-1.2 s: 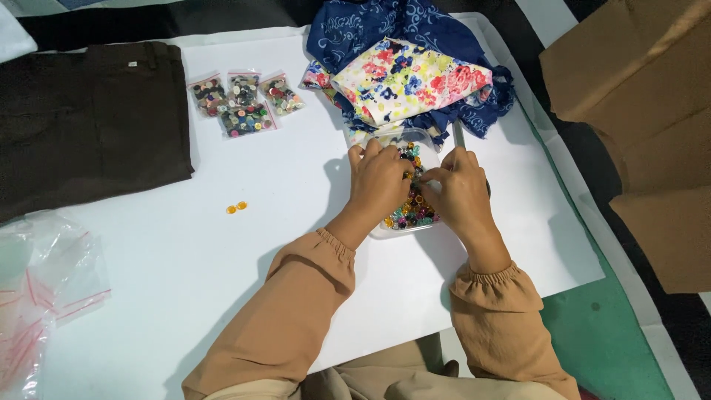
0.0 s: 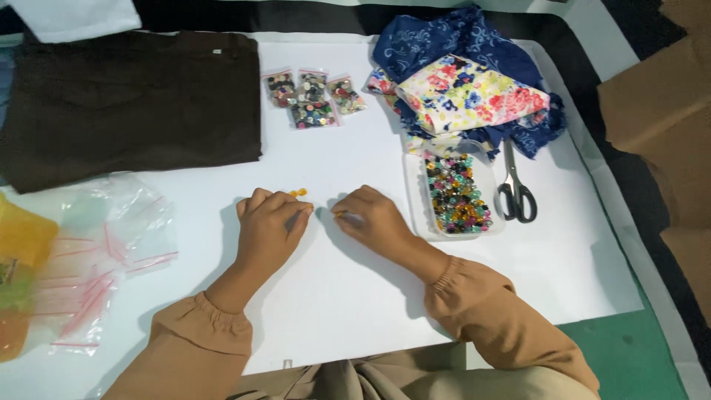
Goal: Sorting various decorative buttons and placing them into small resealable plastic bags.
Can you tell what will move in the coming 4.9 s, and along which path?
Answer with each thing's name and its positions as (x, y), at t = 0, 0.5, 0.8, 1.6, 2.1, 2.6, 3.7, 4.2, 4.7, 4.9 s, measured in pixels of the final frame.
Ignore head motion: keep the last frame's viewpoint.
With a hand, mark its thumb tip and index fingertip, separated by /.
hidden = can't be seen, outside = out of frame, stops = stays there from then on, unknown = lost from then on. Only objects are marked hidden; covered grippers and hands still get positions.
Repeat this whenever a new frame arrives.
left hand: (305, 213)/(306, 210) (292, 208)/(293, 209) (290, 205)/(290, 206) (288, 205)/(282, 204) (341, 221)/(346, 216) (441, 177)/(448, 173) (438, 180)/(446, 175) (460, 179)/(465, 168) (452, 169)/(457, 159) (449, 173)/(455, 162)
right hand: (338, 218)/(333, 211) (309, 204)/(305, 197) (308, 206)/(305, 197) (310, 203)/(303, 194) (393, 182)/(390, 171) (458, 188)/(456, 176) (461, 188)/(459, 177) (461, 171)/(464, 167) (455, 189)/(455, 183) (442, 210)/(442, 199)

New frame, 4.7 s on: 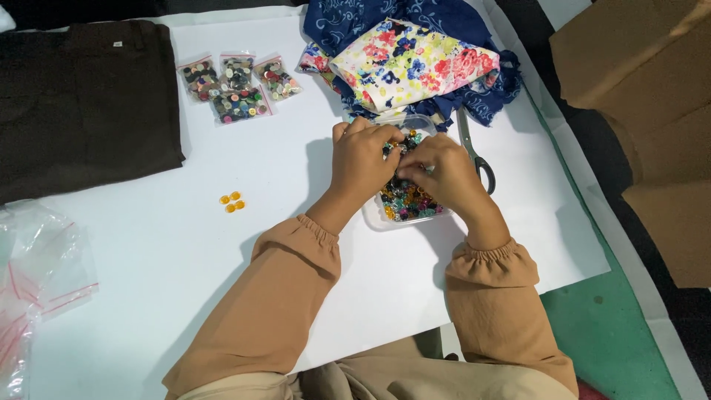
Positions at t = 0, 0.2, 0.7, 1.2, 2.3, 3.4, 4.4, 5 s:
amber round button: hidden hidden (376, 174) (259, 220) (232, 214) stops
amber round button: hidden hidden hidden (332, 188) (244, 208) stops
amber round button: hidden hidden hidden hidden hidden hidden (386, 141) (345, 185)
left hand: (396, 149)/(399, 138) (393, 154)/(396, 142) (372, 181)/(373, 173) (255, 225)/(251, 221) (228, 222)/(221, 211) (377, 145)/(383, 139) (382, 150)/(387, 142) (345, 189)/(339, 185)
right hand: (400, 171)/(398, 165) (388, 196)/(386, 185) (390, 195)/(385, 181) (327, 194)/(329, 182) (250, 212)/(249, 203) (427, 152)/(424, 143) (425, 145)/(424, 139) (415, 141)/(408, 130)

